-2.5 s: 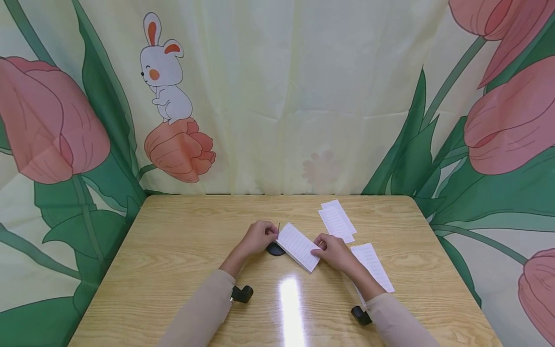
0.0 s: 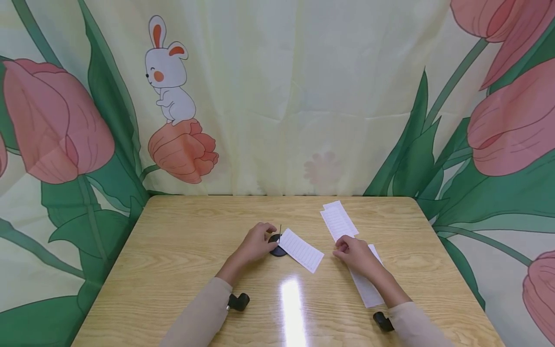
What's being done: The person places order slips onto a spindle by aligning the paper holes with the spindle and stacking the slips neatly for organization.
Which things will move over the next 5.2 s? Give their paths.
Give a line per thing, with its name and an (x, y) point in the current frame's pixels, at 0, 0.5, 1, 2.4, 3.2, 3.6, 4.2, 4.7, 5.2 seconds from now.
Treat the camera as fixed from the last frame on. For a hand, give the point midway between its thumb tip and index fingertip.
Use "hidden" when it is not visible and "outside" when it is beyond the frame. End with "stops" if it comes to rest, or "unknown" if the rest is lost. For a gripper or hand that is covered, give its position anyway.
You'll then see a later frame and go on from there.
white printed order slip: (364, 286) (364, 286) (364, 286) (373, 267) stops
white printed order slip: (375, 252) (375, 252) (381, 274) (359, 239) (371, 252) stops
right hand: (339, 252) (358, 257) (371, 261) (368, 244) (392, 266) (393, 270) (394, 271) (393, 269) (396, 267)

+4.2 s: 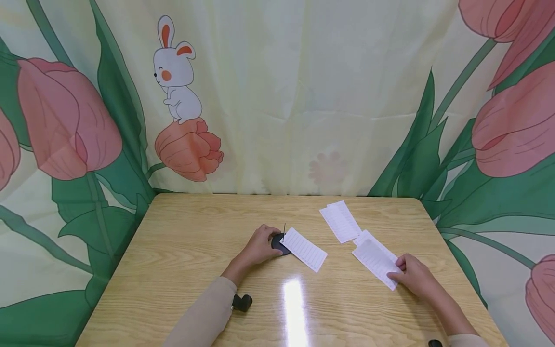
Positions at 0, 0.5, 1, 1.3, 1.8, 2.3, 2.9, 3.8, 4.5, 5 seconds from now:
white printed order slip: (377, 264) (376, 264) (377, 263) (379, 259) (380, 250) (372, 238) (361, 227) (335, 213) (320, 207) (315, 207)
left hand: (285, 244) (285, 244) (285, 244) (285, 244) (285, 244) (285, 244) (286, 239) (290, 211) (295, 204) (292, 203)
right hand: (397, 271) (396, 269) (400, 267) (404, 263) (404, 253) (395, 242) (385, 229) (359, 213) (344, 207) (337, 208)

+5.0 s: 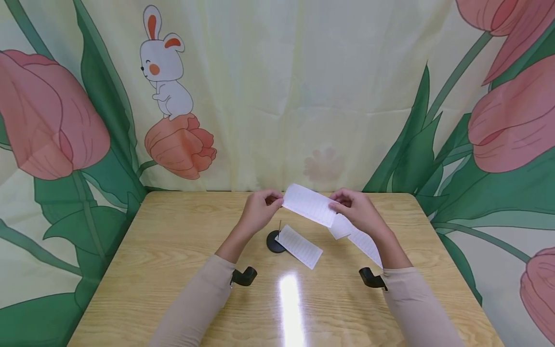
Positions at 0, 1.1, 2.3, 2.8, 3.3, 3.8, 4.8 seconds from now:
white printed order slip: (310, 204) (307, 220) (307, 223) (306, 224) (306, 225) (306, 230) (302, 240)
left hand: (286, 201) (284, 214) (284, 218) (283, 219) (283, 219) (283, 223) (282, 231)
right hand: (332, 205) (328, 223) (327, 226) (326, 227) (326, 228) (326, 233) (320, 244)

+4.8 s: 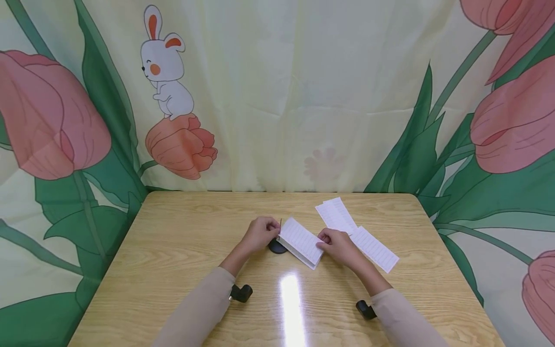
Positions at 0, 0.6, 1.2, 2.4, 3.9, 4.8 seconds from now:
left hand: (283, 232) (283, 235) (282, 237) (280, 237) (283, 243) (283, 244)
right hand: (321, 244) (321, 247) (321, 249) (328, 246) (390, 245) (392, 255)

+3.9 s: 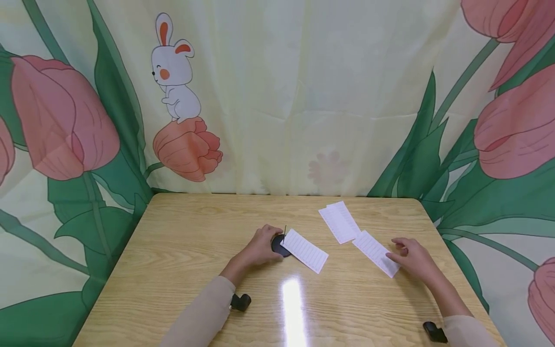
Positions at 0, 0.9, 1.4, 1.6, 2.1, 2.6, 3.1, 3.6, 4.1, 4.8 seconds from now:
white printed order slip: (376, 254) (376, 253) (375, 252) (376, 253) (377, 253) (378, 254) (381, 251) (382, 240) (376, 228) (357, 216)
left hand: (286, 246) (286, 247) (286, 246) (287, 247) (287, 247) (286, 246) (286, 246) (286, 244) (283, 233) (284, 210)
right hand: (394, 249) (396, 260) (394, 261) (396, 260) (396, 260) (398, 257) (402, 254) (402, 243) (394, 229) (376, 217)

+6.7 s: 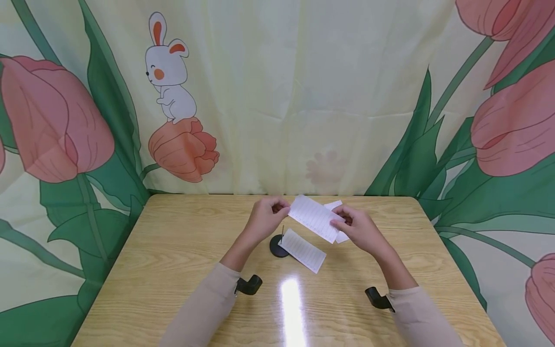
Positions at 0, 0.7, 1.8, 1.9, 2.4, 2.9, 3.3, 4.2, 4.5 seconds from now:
white printed order slip: (316, 218) (311, 226) (308, 229) (308, 229) (308, 229) (308, 230) (308, 230) (306, 236) (305, 240)
left hand: (293, 210) (288, 219) (287, 223) (287, 223) (286, 223) (286, 224) (286, 225) (285, 230) (285, 233)
right hand: (334, 221) (328, 230) (326, 233) (327, 232) (327, 231) (327, 232) (326, 233) (324, 241) (324, 245)

